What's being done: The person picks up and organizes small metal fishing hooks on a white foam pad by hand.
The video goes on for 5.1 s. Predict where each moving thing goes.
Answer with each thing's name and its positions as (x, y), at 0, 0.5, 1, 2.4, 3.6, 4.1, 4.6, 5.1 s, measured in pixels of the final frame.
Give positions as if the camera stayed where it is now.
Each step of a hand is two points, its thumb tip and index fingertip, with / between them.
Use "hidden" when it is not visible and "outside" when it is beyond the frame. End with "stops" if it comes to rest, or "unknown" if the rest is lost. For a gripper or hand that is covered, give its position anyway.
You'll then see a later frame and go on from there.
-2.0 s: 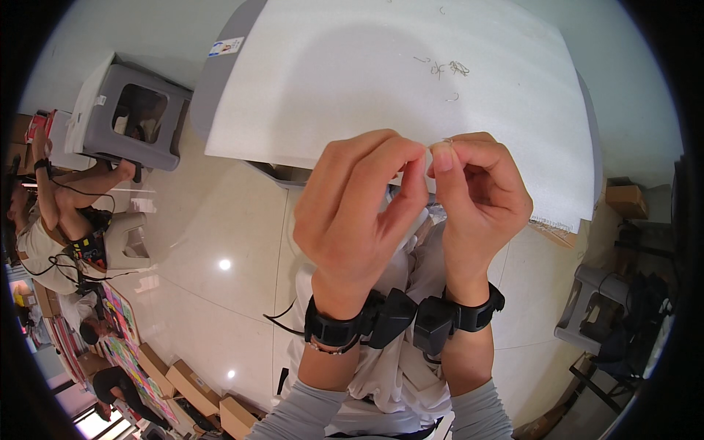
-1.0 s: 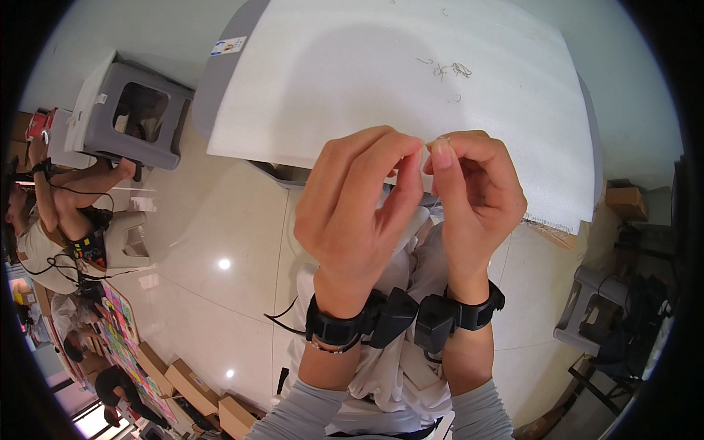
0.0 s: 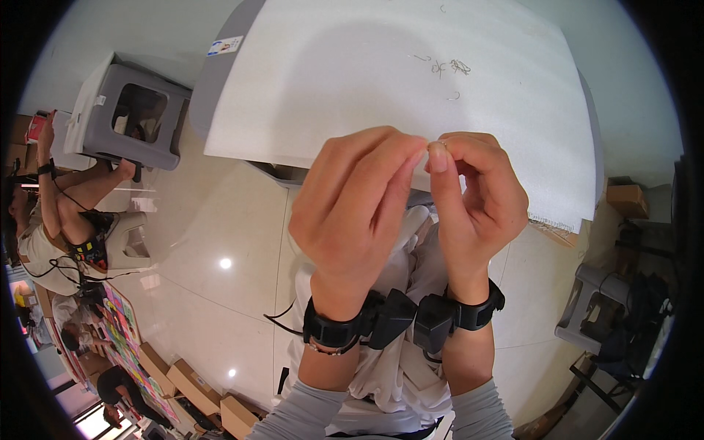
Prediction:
small metal fishing hook: (441, 143) (441, 143) (443, 147) (456, 162) (440, 161) (438, 159) (452, 150) (452, 150)
thin clear fishing line: hidden hidden hidden (434, 159) (427, 159) (424, 157) (419, 141) (425, 147)
left hand: (404, 151)/(405, 141) (406, 148)/(409, 135) (406, 154)/(406, 138) (408, 164)/(403, 148) (407, 157)/(404, 144) (390, 142)/(386, 134) (379, 142)/(369, 131) (380, 139)/(374, 129)
right hand: (429, 152)/(440, 147) (432, 151)/(442, 144) (434, 151)/(442, 144) (457, 159)/(462, 159) (445, 157)/(451, 160) (442, 154)/(450, 160) (455, 146)/(459, 152) (453, 147)/(460, 155)

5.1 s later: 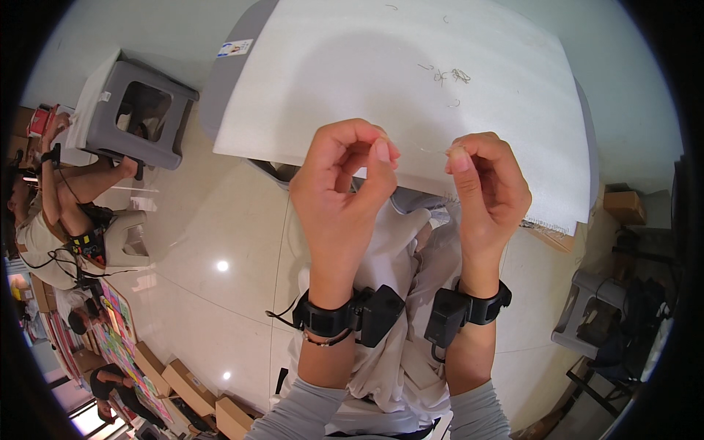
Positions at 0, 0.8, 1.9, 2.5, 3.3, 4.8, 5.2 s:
small metal fishing hook: (450, 153) (521, 141) (491, 91) (472, 93) (448, 96) stops
left hand: (383, 141)/(378, 132) (342, 130)/(340, 126) (308, 12)/(299, 17) (391, 79)/(392, 109) (423, 197)/(415, 188) (427, 193)/(425, 190) (431, 192)/(427, 189)
right hand: (450, 149)/(457, 157) (520, 143)/(516, 140) (491, 93)/(494, 93) (566, 115)/(558, 117) (524, 161)/(510, 162) (483, 163)/(483, 143) (482, 164)/(481, 143)

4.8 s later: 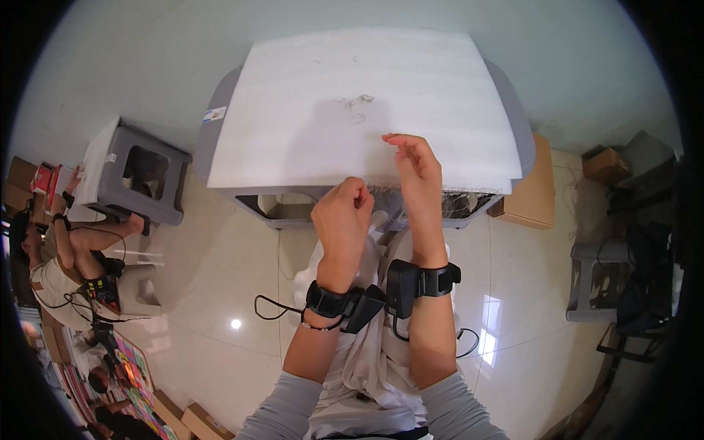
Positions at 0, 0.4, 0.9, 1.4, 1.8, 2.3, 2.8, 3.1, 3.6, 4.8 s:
small metal fishing hook: hidden hidden (351, 157) (351, 139) (355, 148) (364, 152) stops
left hand: (365, 193)/(360, 190) (367, 191)/(360, 188) (351, 163)/(348, 162) (351, 145)/(349, 142) (352, 156)/(351, 150) (356, 160)/(355, 152) (355, 160)/(350, 153) stops
right hand: (400, 158)/(392, 142) (399, 159)/(391, 143) (393, 150)/(389, 143) (369, 153)/(369, 144) (364, 162)/(367, 152) (371, 158)/(374, 151) stops

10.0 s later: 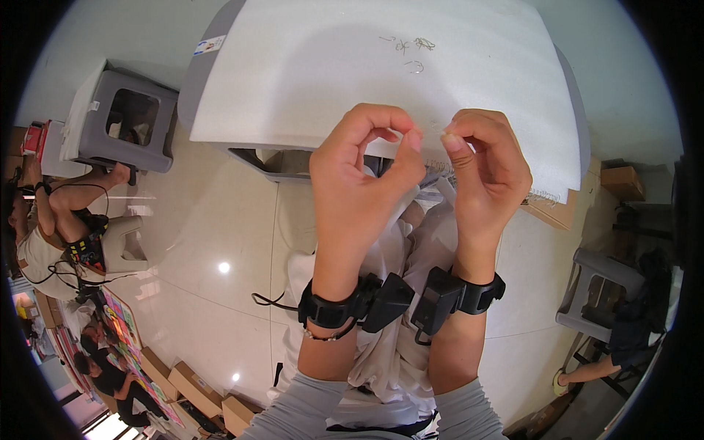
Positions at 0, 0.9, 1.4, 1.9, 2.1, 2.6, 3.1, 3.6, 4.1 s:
small metal fishing hook: (439, 128) (436, 128) (417, 135) (423, 129) (441, 131) (453, 137) (451, 136) (459, 131) (470, 127)
left hand: (412, 134)/(411, 129) (406, 145)/(388, 129) (388, 126)/(376, 115) (353, 102)/(387, 129) (378, 117)/(410, 135) (338, 143)/(376, 155) (379, 131)/(406, 130) (381, 144)/(426, 163) (251, 147)/(268, 122)
right hand: (446, 131)/(452, 130) (445, 134)/(450, 134) (436, 136)/(437, 137) (443, 134)/(445, 133) (458, 137)/(463, 136) (468, 143)/(475, 143) (467, 142)/(472, 143) (472, 137)/(479, 140) (481, 134)/(487, 137)

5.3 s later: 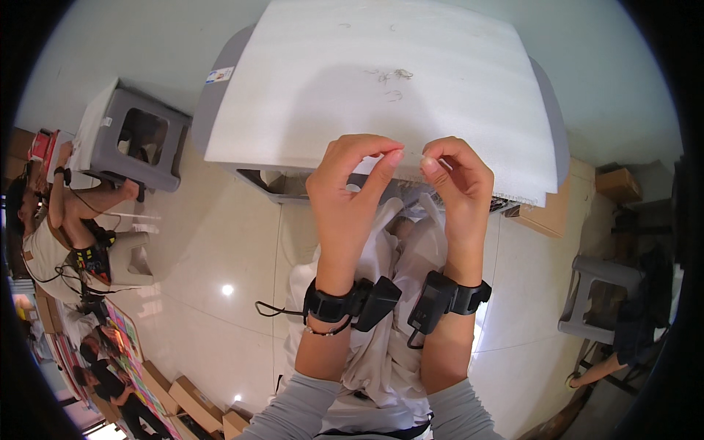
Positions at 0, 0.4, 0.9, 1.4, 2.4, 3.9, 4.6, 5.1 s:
small metal fishing hook: (422, 157) (418, 157) (419, 153) (409, 154) (393, 151) (393, 153) (399, 160) (397, 156)
left hand: (391, 153)/(389, 146) (394, 155)/(392, 147) (410, 168)/(406, 160) (392, 157)/(389, 148) (384, 149)/(377, 149) (382, 150)/(379, 152) stops
right hand: (425, 159)/(428, 156) (424, 161)/(421, 164) (421, 155)/(422, 154) (414, 159)/(415, 160) (468, 138)/(435, 154) (444, 142)/(420, 163) (455, 135)/(423, 142) (485, 135)/(457, 172)

